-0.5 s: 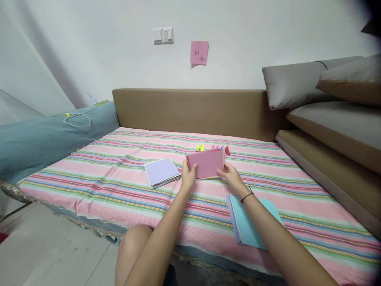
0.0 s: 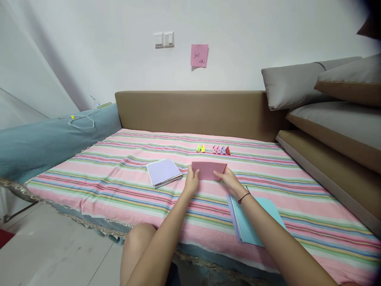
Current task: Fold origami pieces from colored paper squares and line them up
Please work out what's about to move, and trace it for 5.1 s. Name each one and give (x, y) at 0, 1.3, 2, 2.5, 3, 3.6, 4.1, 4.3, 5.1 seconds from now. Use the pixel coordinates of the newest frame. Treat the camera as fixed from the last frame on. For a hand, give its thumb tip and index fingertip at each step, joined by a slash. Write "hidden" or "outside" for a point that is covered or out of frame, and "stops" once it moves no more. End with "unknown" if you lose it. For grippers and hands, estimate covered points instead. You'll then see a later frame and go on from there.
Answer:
pink paper stack: (209, 170) (167, 175) (170, 176) (167, 170) (160, 169) stops
light blue paper stack: (258, 220) (258, 220) (258, 220) (258, 220) (258, 220) (259, 218) (260, 195) (255, 182) (247, 192)
left hand: (200, 167)/(198, 163) (156, 175)/(152, 172) (165, 163)/(163, 159) (176, 177)/(174, 167) (203, 182)/(204, 187) (240, 205)/(232, 199) (248, 192)/(237, 187) (243, 184)/(234, 174) (240, 187)/(227, 172)
right hand: (214, 167)/(213, 164) (171, 169)/(173, 165) (161, 188)/(162, 188) (209, 193)/(208, 189) (284, 211)/(287, 218) (275, 212)/(279, 217) (282, 196)/(273, 189) (278, 185)/(271, 178) (255, 193)/(261, 177)

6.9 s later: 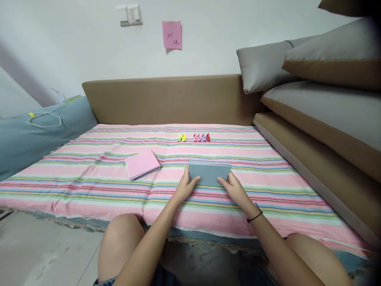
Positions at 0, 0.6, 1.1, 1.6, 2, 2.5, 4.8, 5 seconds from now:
light blue paper stack: (210, 175) (203, 176) (212, 175) (152, 156) (145, 168) (143, 168) (142, 164) (142, 164)
left hand: (200, 176)/(197, 167) (199, 178)/(198, 171) (199, 180)/(199, 172) (140, 157)/(141, 156) unknown
right hand: (218, 177)/(216, 167) (203, 180)/(201, 160) (224, 181)/(222, 176) (162, 153)/(162, 153) (151, 160)/(153, 159) (149, 162)/(150, 158) (223, 186)/(224, 190) (220, 183)/(223, 187)

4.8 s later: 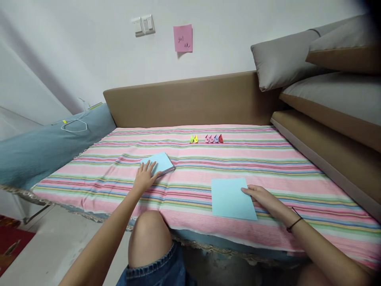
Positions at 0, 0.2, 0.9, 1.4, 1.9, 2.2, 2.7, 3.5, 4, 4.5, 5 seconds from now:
light blue paper sheet: (232, 199) (229, 194) (222, 187) (228, 192) (227, 194) (226, 195) (227, 196) (235, 198) outside (269, 194) (260, 168)
left hand: (161, 171)/(156, 162) (177, 173)/(176, 164) (230, 202)/(232, 203) (220, 197)/(215, 204) (242, 227)/(238, 204) (240, 226)/(235, 200) (240, 226)/(236, 202) (225, 188)/(221, 187) (277, 247)/(254, 228) (267, 150)/(248, 149) (263, 143)/(251, 143)
right hand: (240, 189)/(241, 193) (236, 186)/(240, 190) (248, 205)/(234, 192) (247, 202)/(249, 207) (237, 191)/(239, 192) (237, 188)/(237, 183) (235, 188)/(238, 188) (245, 197)/(244, 193) (305, 259)/(284, 238) (276, 152)/(270, 157) (265, 142)/(265, 151)

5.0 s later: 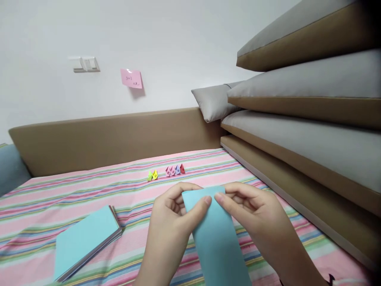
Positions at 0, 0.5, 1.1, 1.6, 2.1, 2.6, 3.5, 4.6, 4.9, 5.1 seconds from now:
light blue paper sheet: (217, 237) (217, 239) (223, 242) (221, 242) (222, 243) (221, 234) (224, 238) (229, 246) stops
left hand: (212, 196)/(202, 194) (209, 201)/(198, 198) (212, 204)/(200, 201) (212, 204)/(200, 203) (211, 202)/(201, 200) (203, 195)/(196, 201) (193, 187)/(194, 200) (216, 204)/(207, 206) (217, 204)/(206, 202) (216, 203)/(206, 205)
right hand: (214, 195)/(218, 205) (214, 198)/(215, 205) (221, 199)/(218, 208) (220, 199)/(220, 213) (221, 197)/(220, 207) (218, 190)/(217, 196) (215, 188)/(215, 194) (226, 202)/(223, 210) (226, 203)/(224, 207) (227, 201)/(225, 206)

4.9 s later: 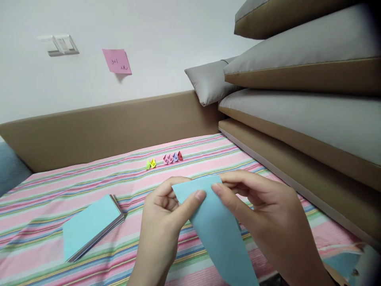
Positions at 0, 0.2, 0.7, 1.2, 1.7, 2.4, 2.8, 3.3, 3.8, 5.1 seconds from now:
light blue paper sheet: (217, 229) (218, 229) (219, 228) (216, 224) (214, 217) (203, 175) (213, 209) (202, 205) (199, 204) (188, 191)
left hand: (205, 189)/(196, 187) (205, 188)/(196, 190) (205, 189)/(197, 191) (193, 182)/(189, 196) (188, 177)/(190, 192) (187, 178)/(187, 187) (191, 180)/(191, 187) (183, 173)/(185, 177) (180, 173)/(180, 178) (194, 183)/(189, 177)
right hand: (215, 187)/(213, 191) (216, 186)/(214, 190) (215, 186)/(212, 189) (211, 174)/(210, 182) (207, 172)/(207, 179) (214, 176)/(206, 178) (211, 170)/(211, 172) (207, 171)/(206, 172) (205, 174)/(203, 175) (202, 196)/(196, 168)

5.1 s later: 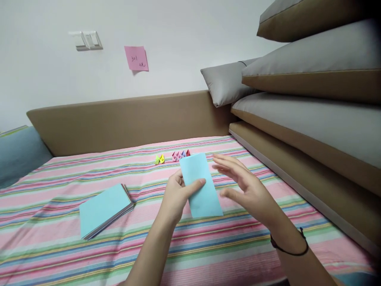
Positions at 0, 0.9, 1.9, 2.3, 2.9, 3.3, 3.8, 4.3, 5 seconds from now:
light blue paper sheet: (201, 186) (218, 210) (222, 212) stops
left hand: (208, 179)/(202, 174) (220, 187)/(213, 184) (223, 186)/(216, 184) stops
right hand: (216, 192)/(210, 165) (230, 180)/(227, 184) (230, 178)/(228, 183) (231, 178)/(228, 182) (228, 178)/(227, 186) stops

